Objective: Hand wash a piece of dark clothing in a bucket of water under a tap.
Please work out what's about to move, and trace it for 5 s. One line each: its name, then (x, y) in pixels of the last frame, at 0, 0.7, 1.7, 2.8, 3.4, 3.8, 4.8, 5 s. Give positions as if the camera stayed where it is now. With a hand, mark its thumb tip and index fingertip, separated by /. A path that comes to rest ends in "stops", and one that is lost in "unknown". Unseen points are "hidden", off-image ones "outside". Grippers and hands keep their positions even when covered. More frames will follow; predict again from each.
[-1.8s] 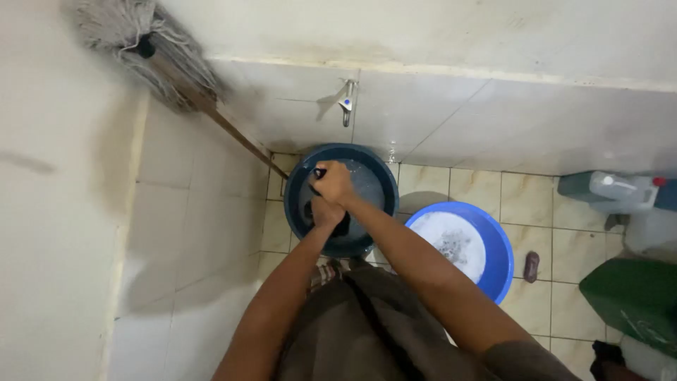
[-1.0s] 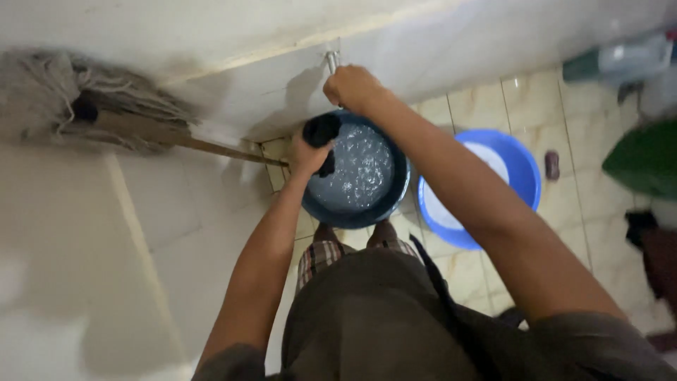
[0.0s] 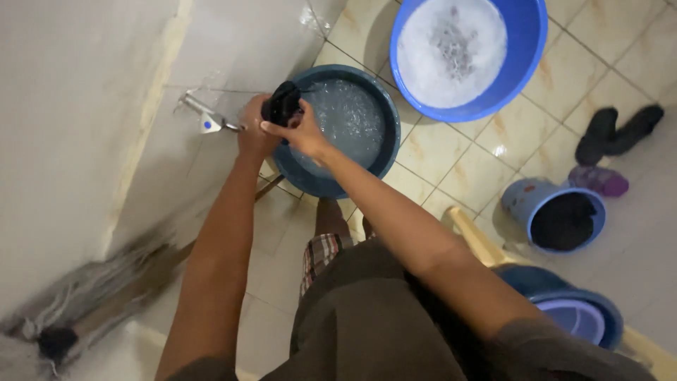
wet black garment: (282, 105) (323, 111) (259, 111) (286, 113) (279, 102) (270, 118) (290, 118) (273, 114)
left hand: (292, 121)/(273, 99) (297, 119)/(290, 100) (257, 132)/(247, 122) (272, 88)/(285, 95) (257, 117)/(252, 117) (274, 107)/(281, 111) (287, 116)/(285, 111) (281, 143)/(276, 126)
right hand: (265, 128)/(299, 98) (350, 115)/(347, 104) (233, 95)/(250, 97) (299, 95)/(306, 99) (252, 125)/(249, 120) (253, 147)/(266, 118) (300, 153)/(313, 136) (284, 100)/(298, 109)

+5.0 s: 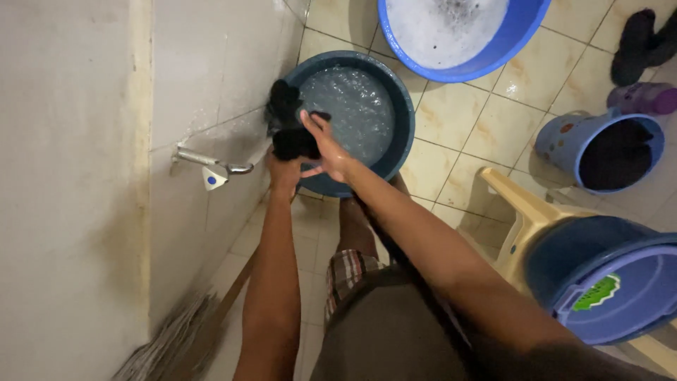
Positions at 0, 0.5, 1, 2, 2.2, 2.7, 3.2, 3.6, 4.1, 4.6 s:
wet black garment: (291, 127) (298, 140) (303, 109) (306, 125) (295, 109) (296, 121) (299, 118) (304, 101) (302, 118) (314, 125)
left hand: (305, 153)/(296, 136) (299, 153)/(293, 127) (290, 137)/(287, 120) (274, 135)/(284, 134) (255, 122)/(267, 114) (264, 140)/(274, 126) (300, 168)/(309, 156) (316, 155)/(301, 148) (316, 133)/(292, 111) (309, 122)/(297, 129)
right hand: (301, 115)/(315, 114) (301, 112)/(287, 123) (293, 112)/(280, 119) (304, 189)/(292, 153) (328, 176)/(310, 163) (311, 129)/(291, 158) (274, 141)/(274, 151) (283, 131)/(289, 129) (294, 108)/(293, 113) (289, 153)/(298, 131)

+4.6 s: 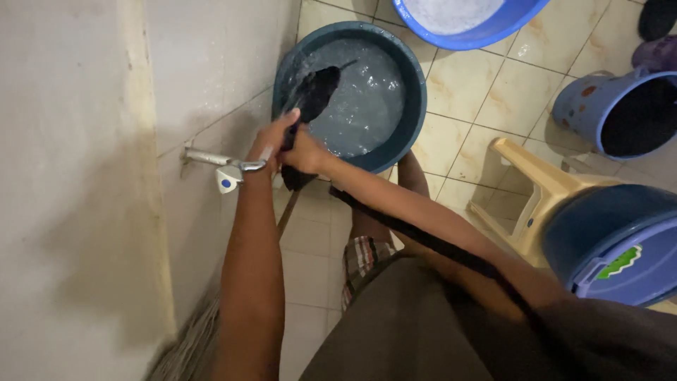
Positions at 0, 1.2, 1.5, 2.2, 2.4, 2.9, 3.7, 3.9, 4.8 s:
wet black garment: (303, 116) (288, 162) (287, 152) (284, 146) (295, 163) (291, 161) (296, 165) (294, 166) (295, 111)
left hand: (297, 113)/(285, 121) (260, 192)/(281, 157) (312, 169)/(317, 179) (299, 165)/(293, 156) (257, 129)/(283, 119) (249, 153)/(282, 113) (322, 162)/(327, 161) (323, 153)/(317, 151) (297, 131)/(292, 111)
right hand: (277, 149)/(286, 124) (273, 118)/(257, 127) (261, 136)/(262, 135) (256, 130)/(273, 118) (268, 148)/(280, 126) (309, 124)/(304, 127) (263, 151)/(251, 120) (277, 148)/(261, 129) (311, 105)/(309, 76)

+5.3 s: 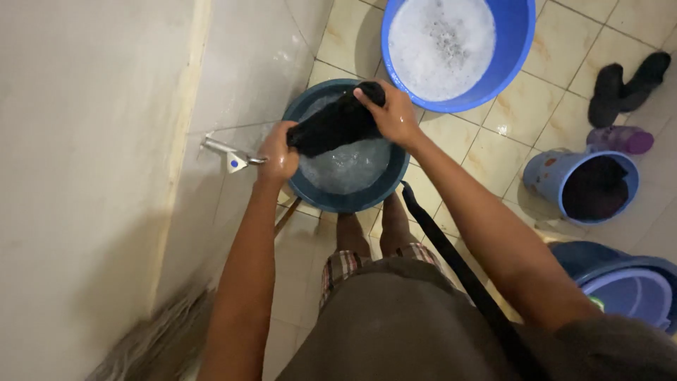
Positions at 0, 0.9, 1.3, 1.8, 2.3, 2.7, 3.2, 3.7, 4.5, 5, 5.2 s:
wet black garment: (336, 123) (303, 158) (283, 173) (255, 202) (273, 183) (304, 160) (326, 132) (337, 167) (326, 145) (300, 178) (287, 193)
left hand: (291, 145)/(291, 123) (292, 178)/(274, 168) (277, 197)/(259, 188) (255, 226)/(234, 221) (258, 212)/(237, 209) (284, 181)/(272, 166) (290, 165)/(287, 154) (306, 190)/(303, 167) (290, 179)/(286, 163) (279, 214)/(274, 216) (271, 229)/(267, 232)
right hand: (355, 92)/(362, 86) (338, 158)/(326, 134) (308, 165)/(295, 141) (261, 175)/(252, 166) (275, 151)/(277, 146) (337, 153)/(326, 135) (363, 128)/(353, 121) (366, 153)/(362, 137) (372, 143)/(384, 123) (325, 153)/(335, 129) (294, 152)/(306, 130)

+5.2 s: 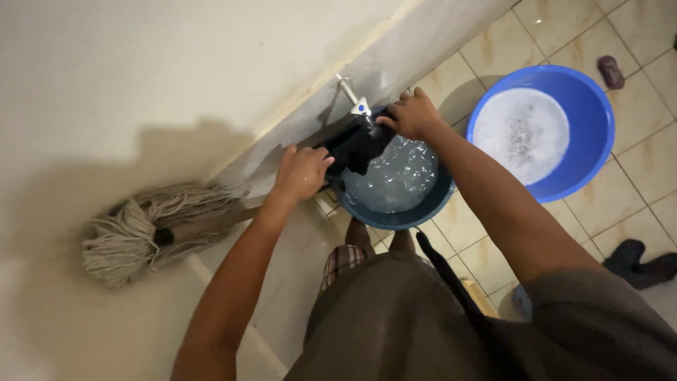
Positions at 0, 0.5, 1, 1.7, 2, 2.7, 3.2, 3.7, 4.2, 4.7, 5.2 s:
wet black garment: (355, 146) (335, 154) (341, 153) (357, 129) (382, 116) (431, 112) (419, 117) (402, 121) (385, 122) (362, 121) (331, 145)
left hand: (331, 160)/(324, 162) (325, 172)/(316, 179) (317, 179)/(307, 182) (320, 140)/(312, 140) (340, 121)/(332, 123) (390, 122)/(380, 113) (384, 131)/(369, 101) (371, 127)/(349, 117) (354, 132)/(336, 120) (336, 139)/(324, 132) (328, 159)/(315, 156)
right hand: (379, 121)/(396, 113) (364, 141)/(358, 117) (379, 128)/(378, 118) (405, 116)/(399, 102) (427, 115)/(428, 100) (493, 112)/(495, 106) (473, 117)/(475, 106) (452, 119)/(455, 106) (429, 117)/(431, 104) (405, 107)/(407, 97) (353, 108)/(358, 101)

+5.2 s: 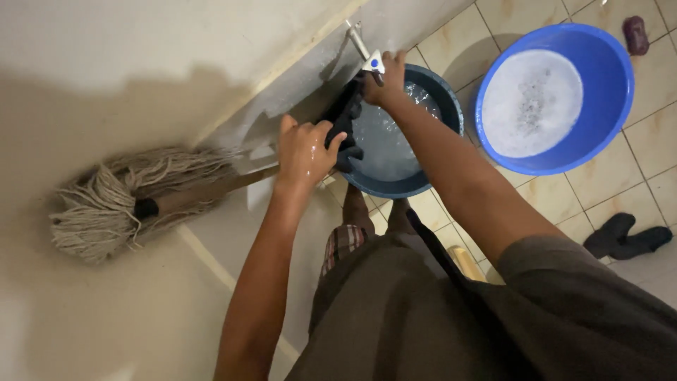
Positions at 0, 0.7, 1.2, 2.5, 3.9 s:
wet black garment: (344, 119) (332, 135) (341, 121) (365, 85) (372, 85)
left hand: (345, 135)/(329, 132) (321, 164)/(307, 162) (331, 152)/(305, 154) (334, 84)/(344, 87) (339, 93)/(371, 90)
right hand: (367, 78)/(373, 70) (365, 92)/(364, 83) (377, 90)/(380, 84) (354, 77)/(368, 80) (367, 100)/(350, 106)

